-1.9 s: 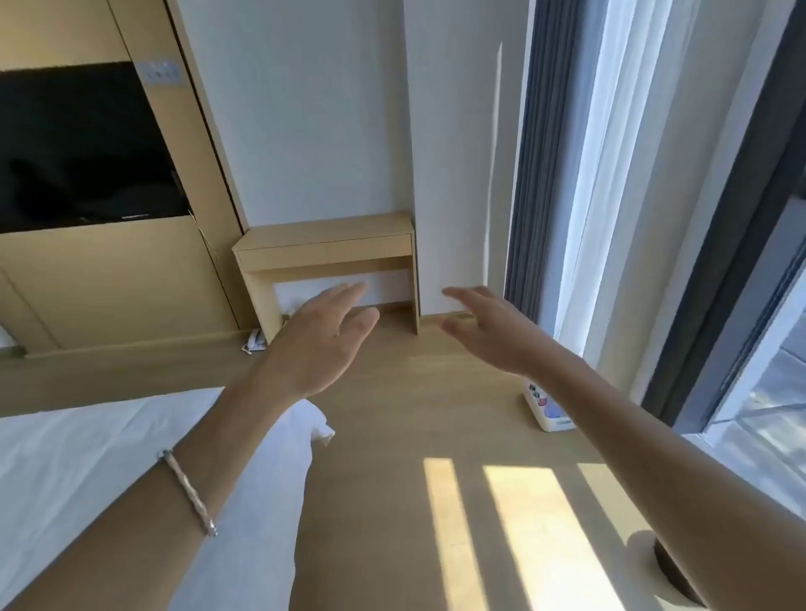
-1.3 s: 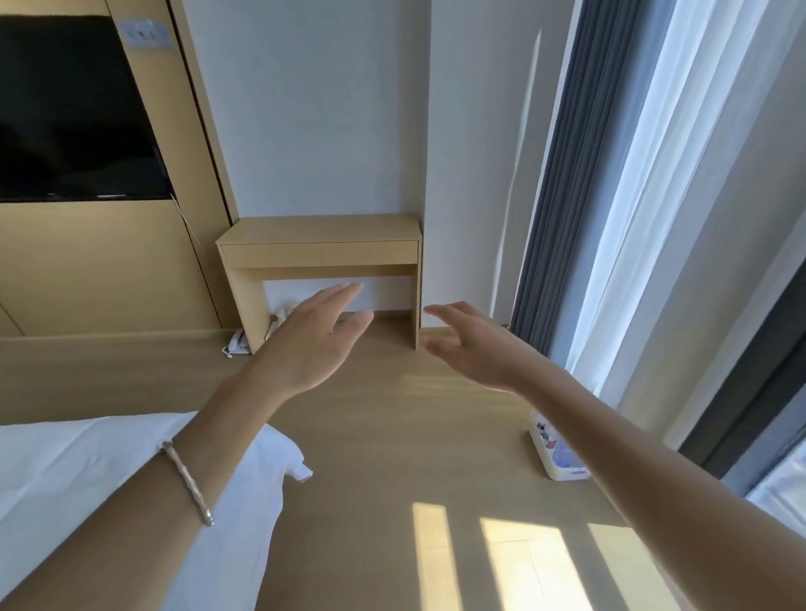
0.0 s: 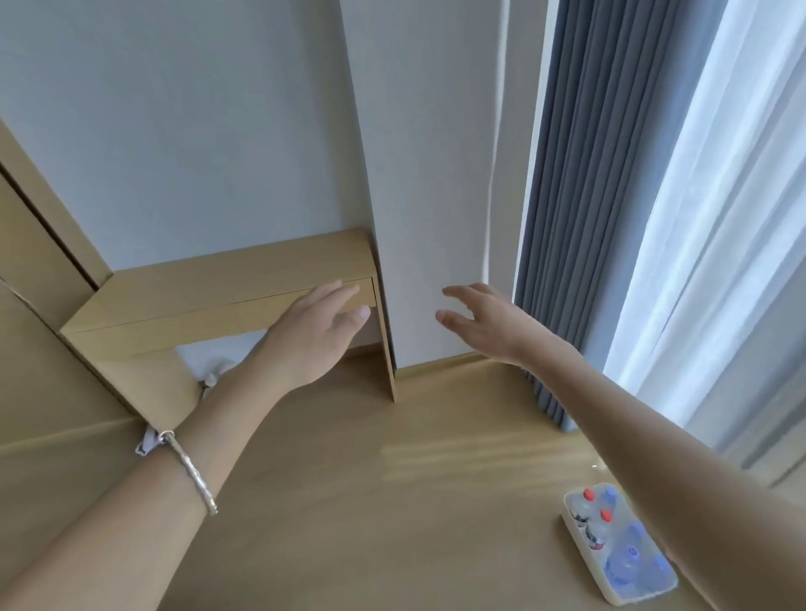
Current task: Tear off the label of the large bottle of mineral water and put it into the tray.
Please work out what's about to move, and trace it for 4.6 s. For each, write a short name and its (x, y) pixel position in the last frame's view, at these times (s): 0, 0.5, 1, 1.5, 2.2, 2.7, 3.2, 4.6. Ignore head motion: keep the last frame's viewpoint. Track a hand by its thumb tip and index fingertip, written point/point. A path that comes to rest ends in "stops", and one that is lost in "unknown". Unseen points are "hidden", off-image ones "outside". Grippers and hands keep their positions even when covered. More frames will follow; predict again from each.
left hand: (362, 303)/(358, 279) (467, 227)/(466, 216) (579, 202)/(591, 197) (682, 234)/(699, 232) (717, 252)/(735, 256) (748, 284)/(768, 291) (725, 378)/(733, 381) (653, 484)/(657, 487)
right hand: (436, 307)/(441, 284) (516, 245)/(527, 232) (616, 237)/(640, 233) (723, 277)/(760, 276) (748, 287)/(783, 295) (772, 325)/outside (738, 419)/(758, 426) (653, 498)/(663, 499)

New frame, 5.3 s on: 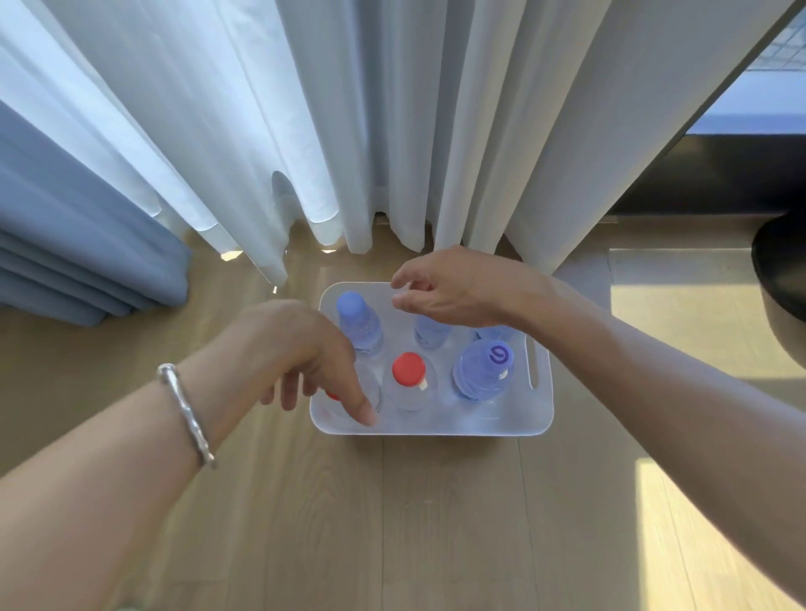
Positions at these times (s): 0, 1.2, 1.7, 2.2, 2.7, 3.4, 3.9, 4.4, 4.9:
large clear water bottle with blue cap: (484, 368) (513, 306) (503, 255) (446, 136) (442, 100) (412, 74) (444, 68) (420, 89) (444, 72)
blue bottle label: hidden (507, 338) (507, 299) (459, 172) (450, 133) (422, 101) (448, 96) (418, 109) (456, 95)
left hand: (371, 429)/(344, 372) (516, 298)/(501, 233) (545, 224)/(517, 171) outside/(489, 30) outside (461, 51)/(440, 67) outside/(430, 33) (470, 53)/(401, 33) outside/(453, 15)
right hand: (390, 293)/(387, 283) (515, 277)/(538, 273) (495, 54)/(577, 122) (531, 95)/(414, 144) (520, 49)/(412, 111) (502, 42)/(442, 75) (475, 19)/(432, 69) (478, 66)/(439, 61) (512, 43)/(427, 73)

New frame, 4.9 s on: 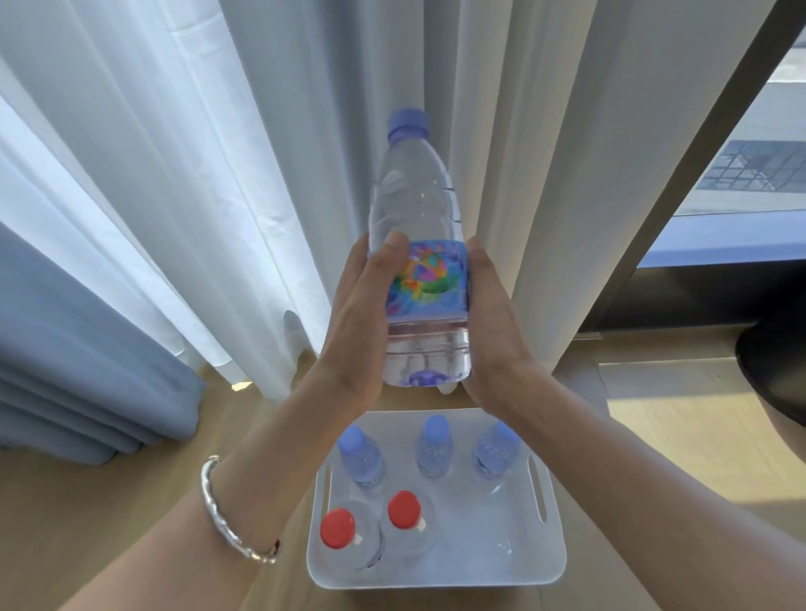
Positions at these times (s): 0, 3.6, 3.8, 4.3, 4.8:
large clear water bottle with blue cap: (418, 258) hidden (461, 267) (445, 285) (411, 328)
blue bottle label: (426, 280) (451, 316) (436, 304) (414, 316) (430, 362)
left hand: (424, 231)/(420, 228) (422, 272)/(424, 299) (375, 260)/(385, 272) (337, 221)/(340, 205) (431, 241)/(396, 235)

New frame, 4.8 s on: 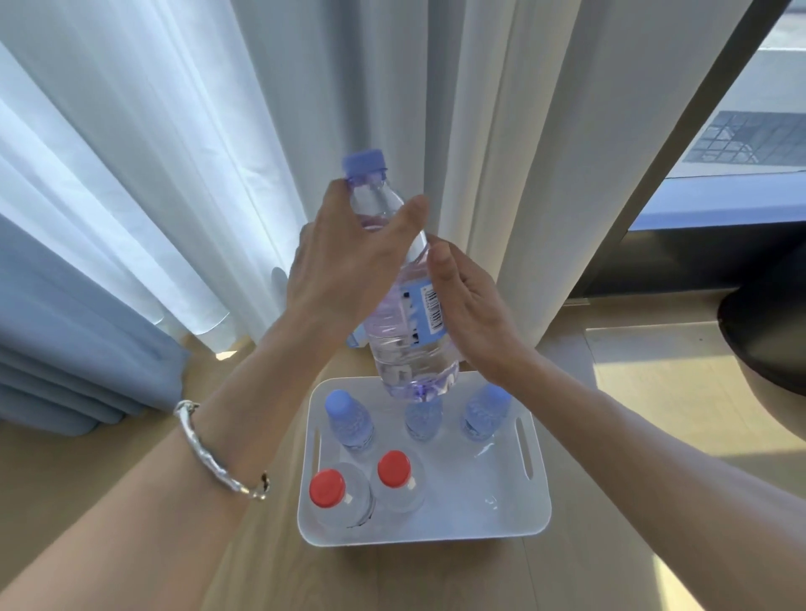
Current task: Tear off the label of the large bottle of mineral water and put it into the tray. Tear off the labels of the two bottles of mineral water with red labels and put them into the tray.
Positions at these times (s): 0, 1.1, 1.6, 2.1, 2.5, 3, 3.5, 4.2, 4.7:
large clear water bottle with blue cap: (401, 283) (485, 454) (468, 472) (462, 477) (462, 484) (498, 488) stops
blue bottle label: (422, 311) (549, 462) (524, 515) stops
clear water bottle with red cap: (398, 481) (398, 481) (398, 481) (398, 481) (406, 484) (405, 482) (415, 412) (445, 299) (396, 293)
red and white bottle label: hidden hidden hidden hidden hidden hidden (433, 457) (437, 329) (399, 308)
left hand: (421, 189)/(383, 185) (498, 480)/(516, 438) (469, 482)/(496, 456) (455, 494)/(439, 429) (404, 497)/(423, 434) (401, 477)/(429, 437) (416, 337)/(404, 340) (455, 306)/(423, 284) (418, 275)/(413, 285)
right hand: (430, 236)/(394, 244) (508, 452)/(499, 430) (493, 430)/(484, 418) (450, 442)/(448, 432) (460, 481)/(465, 477) (492, 491)/(493, 455) (409, 438)/(375, 378) (428, 244)/(420, 279) (459, 222)/(423, 256)

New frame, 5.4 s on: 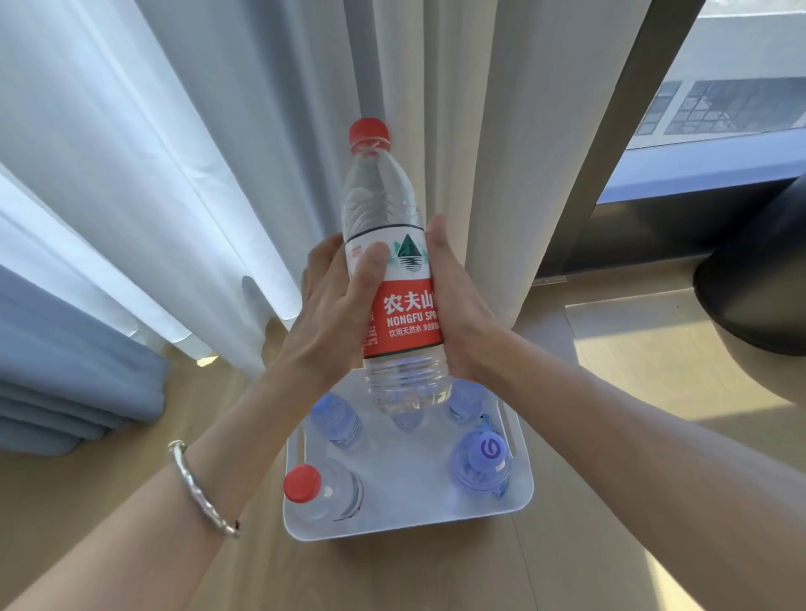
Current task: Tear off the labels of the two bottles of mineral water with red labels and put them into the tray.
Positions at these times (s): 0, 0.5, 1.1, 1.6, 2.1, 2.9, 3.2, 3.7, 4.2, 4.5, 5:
clear water bottle with red cap: (393, 275) (383, 267) (361, 272) (376, 265) (386, 259) (389, 261) (394, 249) (405, 243) (413, 244) (405, 247) (393, 260)
red and white bottle label: (395, 292) (385, 287) (365, 293) (382, 290) (384, 286) (387, 297) (383, 280) (394, 277) (392, 269) (379, 272) (394, 284)
left hand: (374, 233)/(393, 233) (378, 250)/(378, 240) (410, 265)/(372, 247) (395, 243)/(380, 236) (384, 219)/(352, 238) (350, 239)/(359, 268) (335, 245)/(343, 261) (387, 245)/(375, 273) (337, 247)/(340, 261) (301, 261)/(302, 245) (347, 214)/(366, 228)
right hand: (429, 221)/(366, 263) (437, 219)/(383, 244) (395, 234)/(387, 234) (402, 221)/(351, 249) (403, 218)/(377, 242) (393, 226)/(399, 235) (407, 211)/(400, 234) (419, 209)/(412, 228) (441, 204)/(406, 235) (433, 205)/(389, 238) (412, 215)/(379, 253)

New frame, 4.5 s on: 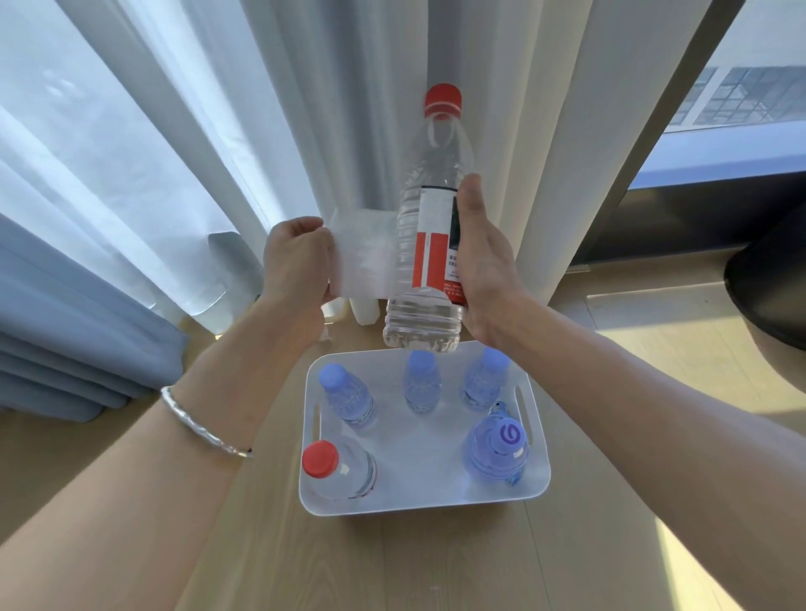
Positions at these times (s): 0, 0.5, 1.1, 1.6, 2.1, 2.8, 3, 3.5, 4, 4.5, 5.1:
clear water bottle with red cap: (432, 224) (420, 236) (378, 250) (349, 247) (277, 206) (383, 284) (389, 329) (407, 367) (435, 403) (441, 429) (430, 437)
red and white bottle label: (403, 249) (419, 262) (389, 286) (388, 295) (398, 292) (435, 414) (423, 415) (392, 438) (396, 466) stops
left hand: (324, 236)/(325, 220) (374, 186)/(392, 202) (344, 174)/(374, 205) (358, 185)/(328, 202) (277, 137)/(232, 166) (401, 277)/(386, 252) (403, 334)/(398, 296) (417, 375)/(418, 325) (437, 426)/(440, 381) (433, 451)/(442, 402) (355, 493)/(346, 439)
right hand: (464, 179)/(415, 215) (442, 190)/(404, 230) (386, 217)/(376, 222) (396, 275)/(423, 292) (432, 277)/(442, 280) (443, 382)/(428, 391) (437, 383)/(418, 394) (440, 417)/(442, 418) (459, 446)/(438, 408) (455, 460)/(449, 420) (438, 396)/(422, 399)

